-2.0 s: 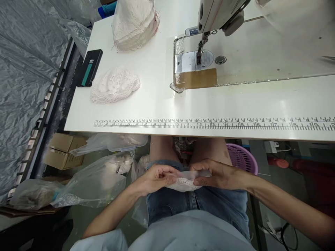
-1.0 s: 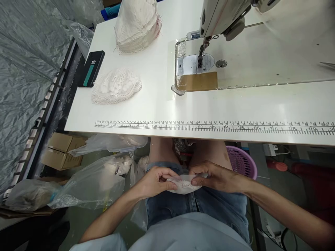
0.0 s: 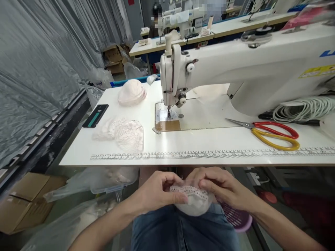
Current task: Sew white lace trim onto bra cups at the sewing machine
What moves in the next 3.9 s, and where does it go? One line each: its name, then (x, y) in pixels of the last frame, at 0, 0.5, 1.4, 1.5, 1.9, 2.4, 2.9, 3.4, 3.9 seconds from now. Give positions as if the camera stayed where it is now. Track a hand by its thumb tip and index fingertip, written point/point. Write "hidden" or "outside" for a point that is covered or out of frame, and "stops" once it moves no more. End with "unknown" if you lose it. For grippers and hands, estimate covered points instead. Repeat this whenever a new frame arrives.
white lace and mesh cup piece: (193, 199) (175, 203) (187, 196) (189, 197) (190, 201) (188, 200) (187, 204) (186, 204) (187, 209)
left hand: (195, 204)/(190, 191) (189, 206)/(183, 199) (199, 196)/(191, 197) (201, 197)/(193, 198) (204, 207)/(197, 204) (201, 205)/(196, 203) (202, 212)/(198, 210) (200, 210)/(194, 207) (192, 217)/(190, 209)
right hand: (199, 184)/(196, 195) (193, 188)/(189, 197) unknown

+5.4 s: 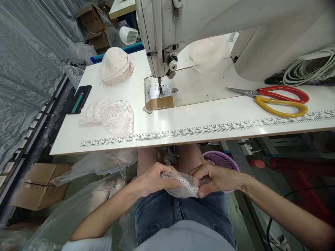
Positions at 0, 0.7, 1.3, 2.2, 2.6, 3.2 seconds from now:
white lace and mesh cup piece: (182, 185) (181, 184) (172, 159) (157, 104) (152, 103) (156, 103)
left hand: (184, 186)/(183, 184) (186, 174)/(183, 170) (178, 152)/(175, 151) (153, 93)/(160, 96) (151, 87)/(153, 91) (155, 93)/(160, 96)
right hand: (198, 198)/(196, 198) (193, 169)/(183, 163) (185, 150)/(176, 150) (170, 96)/(165, 102) (170, 91)/(162, 91) (165, 93)/(162, 95)

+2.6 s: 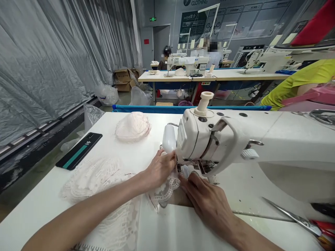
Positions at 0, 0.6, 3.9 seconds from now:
white lace and mesh cup piece: (166, 190) (172, 195) hidden
left hand: (167, 164)/(170, 173) (172, 177)/(177, 182) unknown
right hand: (193, 184)/(181, 176) (189, 192)/(181, 186) unknown

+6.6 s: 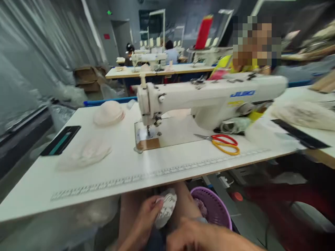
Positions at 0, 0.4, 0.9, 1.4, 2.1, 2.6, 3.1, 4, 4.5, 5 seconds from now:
white lace and mesh cup piece: (165, 208) (172, 228) (173, 232) (171, 242) (167, 236) (159, 238) (163, 244) (159, 239) (158, 232) (162, 239)
left hand: (166, 200)/(168, 200) (160, 214)/(168, 211) (163, 214)/(169, 215) (156, 229)/(163, 227) (152, 225)/(158, 221) (147, 234)/(151, 233) (158, 241)/(158, 239) (156, 239)/(152, 241) unknown
right hand: (164, 248)/(167, 249) (161, 206)/(163, 213) (159, 210)/(162, 211) (171, 230)/(174, 227) (174, 212)/(173, 213) (160, 236)/(168, 236) (173, 246)/(175, 238) (170, 236)/(170, 234) outside/(172, 241) outside/(181, 242)

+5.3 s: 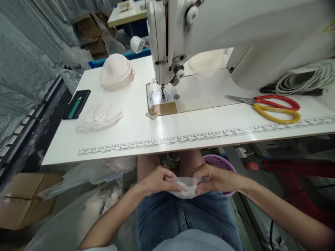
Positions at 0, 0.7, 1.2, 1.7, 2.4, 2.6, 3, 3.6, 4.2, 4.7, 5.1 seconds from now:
white lace and mesh cup piece: (185, 187) (181, 188) (182, 188) (184, 187) (182, 191) (182, 190) (177, 192) (179, 193) (177, 191) (178, 191) (180, 192)
left hand: (184, 190)/(178, 189) (180, 194)/(178, 192) (180, 192)/(178, 188) (181, 188)/(180, 189) (179, 192)/(179, 193) (178, 192)/(177, 193) (173, 197)/(172, 194) (175, 198)/(170, 197) (173, 195)/(169, 196) (178, 195)/(175, 194) (178, 193)/(177, 192)
right hand: (195, 194)/(196, 194) (186, 192)/(190, 192) (187, 189)/(190, 193) (190, 191)/(194, 194) (192, 196)/(192, 199) (193, 196)/(192, 199) (186, 200)/(187, 202) (193, 205)/(192, 201) (193, 200)/(193, 203) (184, 196)/(189, 200) (183, 198)/(187, 199)

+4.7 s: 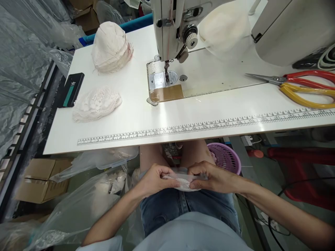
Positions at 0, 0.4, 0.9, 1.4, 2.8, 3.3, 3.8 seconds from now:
white lace and mesh cup piece: (183, 181) (185, 181) (189, 178) (189, 179) (193, 175) (184, 178) (181, 180)
scissors with red and yellow handles: (291, 84) (291, 84) (291, 84) (291, 84) (291, 84) (281, 90) (225, 178)
left hand: (182, 184)/(179, 183) (183, 183)/(181, 181) (186, 179)/(183, 177) (188, 178)/(188, 179) (198, 170)/(190, 171) (189, 172)/(184, 171) (185, 177)/(184, 176)
right hand: (189, 186)/(194, 189) (188, 188)/(191, 188) (193, 182)/(197, 185) (188, 180)/(192, 181) (276, 143)/(269, 142) (288, 102)/(295, 88) (225, 188)/(215, 168)

